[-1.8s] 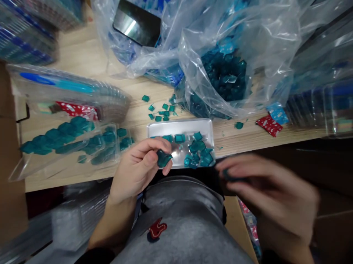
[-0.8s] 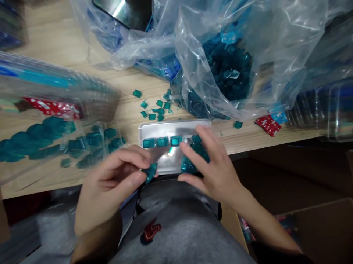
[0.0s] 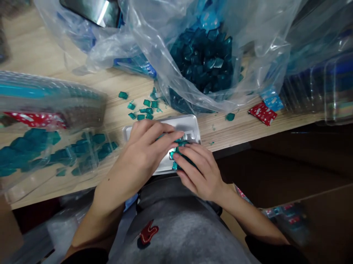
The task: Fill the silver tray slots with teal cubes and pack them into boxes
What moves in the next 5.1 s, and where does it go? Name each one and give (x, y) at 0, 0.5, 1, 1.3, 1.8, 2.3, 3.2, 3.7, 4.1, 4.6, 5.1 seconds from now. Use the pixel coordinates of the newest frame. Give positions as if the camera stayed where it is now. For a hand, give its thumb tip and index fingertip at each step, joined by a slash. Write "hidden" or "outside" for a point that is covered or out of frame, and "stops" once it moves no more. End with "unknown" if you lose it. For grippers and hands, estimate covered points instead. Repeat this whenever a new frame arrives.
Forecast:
clear five-slot cube tray: (163, 143) (163, 143) (163, 143) (163, 143) (163, 143) (163, 143) (163, 143) (163, 143) (164, 145) (165, 144) (150, 167)
teal cube: (179, 139) (177, 138) (177, 138) (177, 138) (177, 138) (177, 138) (177, 138) (177, 138) (177, 135) (177, 134) (162, 144)
teal cube: hidden hidden (197, 133) (192, 135) (188, 135) (189, 136) (189, 136) (189, 136) (189, 134) (190, 133) (183, 142)
handful of teal cubes: hidden (181, 166) (168, 161) (167, 159) (160, 157) (158, 156) (220, 48) hidden hidden hidden hidden
left hand: (174, 145)/(187, 132) (182, 168)/(186, 152) (173, 166)/(175, 154) (173, 167)/(174, 153) (172, 163)/(168, 146) (160, 163)/(166, 154) (223, 53)/(231, 29) (161, 175)/(161, 176) (160, 168)/(157, 174) (159, 168)/(164, 168) (129, 198)/(138, 189)
right hand: (177, 170)/(172, 157) (188, 154)/(182, 147) (199, 139)/(193, 130) (190, 141)/(187, 135) (178, 143)/(187, 135) (191, 168)/(185, 159) (238, 86)/(231, 48) (221, 145)/(211, 135) (209, 163)/(201, 154) (204, 169)/(199, 152) (197, 190)/(174, 203)

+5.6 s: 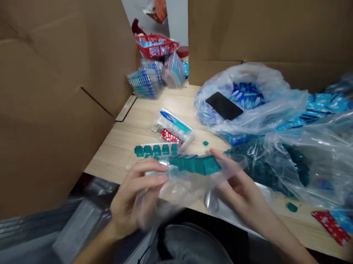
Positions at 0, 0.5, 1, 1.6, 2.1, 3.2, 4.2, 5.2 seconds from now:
clear five-slot cube tray: (185, 180) (172, 122) (174, 124) (174, 123) (174, 123) (118, 149) (115, 147) (115, 147)
clear box with red packet: (173, 128) (173, 128) (173, 128) (174, 125) (172, 126) (118, 152) (115, 149) (115, 149)
clear five-slot cube tray: hidden hidden hidden hidden (163, 141) (156, 142) (141, 137) (175, 122)
clear box with red packet: hidden hidden hidden hidden hidden (171, 119) (171, 119) (174, 126)
left hand: (155, 178)/(164, 175) (141, 121)/(146, 119) (154, 120)/(157, 115) (155, 120)/(157, 115) (157, 122)/(156, 120) (111, 148)/(110, 149) (115, 127)/(119, 121) (156, 120)/(160, 115)
right hand: (211, 178)/(208, 154) (182, 121)/(178, 115) (181, 120)/(182, 113) (188, 122)/(190, 116) (189, 134)/(194, 135) (170, 147)/(168, 148) (164, 138)/(159, 141) (190, 121)/(194, 122)

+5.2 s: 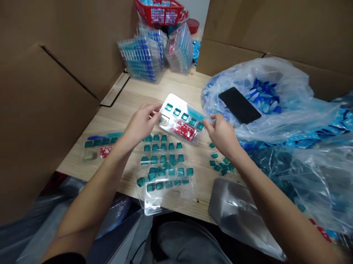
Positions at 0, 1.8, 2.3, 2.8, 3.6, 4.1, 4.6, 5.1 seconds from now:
clear five-slot cube tray: (183, 119) (128, 111) (128, 111) (128, 111) (128, 111) hidden hidden hidden
clear box with red packet: (182, 123) (128, 114) (128, 114) (128, 114) (128, 114) hidden hidden hidden
clear five-slot cube tray: (163, 149) (158, 147) (180, 146) (225, 146) (184, 118) (167, 103) (147, 107) (124, 112)
clear box with red packet: hidden (176, 122) (176, 122) (176, 122) (182, 122) (166, 108) (149, 112) (125, 116)
left hand: (161, 114)/(165, 107) (140, 155)/(154, 142) unknown
right hand: (202, 120)/(206, 121) (171, 158)/(170, 165) unknown

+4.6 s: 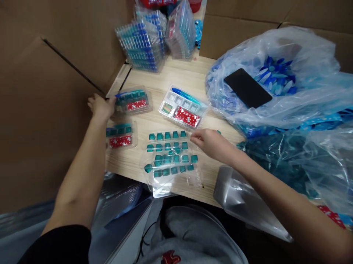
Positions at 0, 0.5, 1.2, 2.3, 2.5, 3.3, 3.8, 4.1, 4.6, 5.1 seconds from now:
clear five-slot cube tray: (148, 95) (125, 100) (125, 100) hidden hidden hidden hidden hidden hidden hidden
clear box with red packet: (150, 99) (126, 104) (126, 104) hidden hidden hidden hidden hidden hidden hidden
clear five-slot cube tray: (168, 139) (167, 141) (189, 104) (137, 98) (126, 97) (126, 97) (126, 97) (126, 97) (126, 97) hidden
clear box with red packet: (183, 109) (183, 109) (183, 109) (134, 103) (124, 102) (124, 102) (124, 102) (124, 102) (124, 102) hidden
clear five-slot cube tray: (167, 150) (167, 150) (167, 150) (167, 150) (167, 150) (161, 144) (182, 99) (185, 107) (185, 103) (121, 93)
clear box with red packet: hidden hidden hidden (183, 110) (183, 110) (183, 110) (183, 110) (184, 111) (184, 108) (123, 98)
right hand: (192, 140)/(192, 146) (183, 139)/(176, 136) (204, 108)/(207, 102) (195, 134)/(193, 136) (183, 145)/(180, 141) (185, 131)/(180, 131) (201, 109)/(203, 100) (201, 111)/(203, 107) (204, 109)/(209, 102) (193, 153)/(191, 148)

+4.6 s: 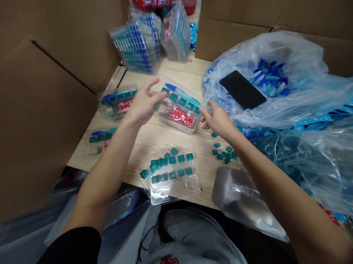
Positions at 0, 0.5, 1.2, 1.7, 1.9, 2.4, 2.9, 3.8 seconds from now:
clear five-slot cube tray: (181, 104) (115, 95) (115, 95) (115, 95) (115, 95) (115, 95) hidden hidden
clear box with red packet: (180, 109) (117, 99) (117, 99) (117, 99) (117, 99) (117, 99) hidden hidden
clear five-slot cube tray: (173, 161) (172, 162) (172, 159) (182, 103) (181, 110) (182, 101) (112, 88) (103, 90)
clear box with red packet: hidden (180, 114) (180, 114) (180, 114) (180, 115) (181, 108) (114, 93) (106, 96)
clear five-slot cube tray: (159, 165) (159, 165) (159, 165) (159, 165) (159, 165) (159, 165) (162, 162) (172, 129)
right hand: (201, 110)/(205, 102) (191, 155)/(189, 149) (196, 136)/(192, 140) (198, 106)/(202, 102) (195, 114)/(197, 104) (200, 109)/(205, 99) (177, 148)/(182, 150) (177, 137)/(177, 140)

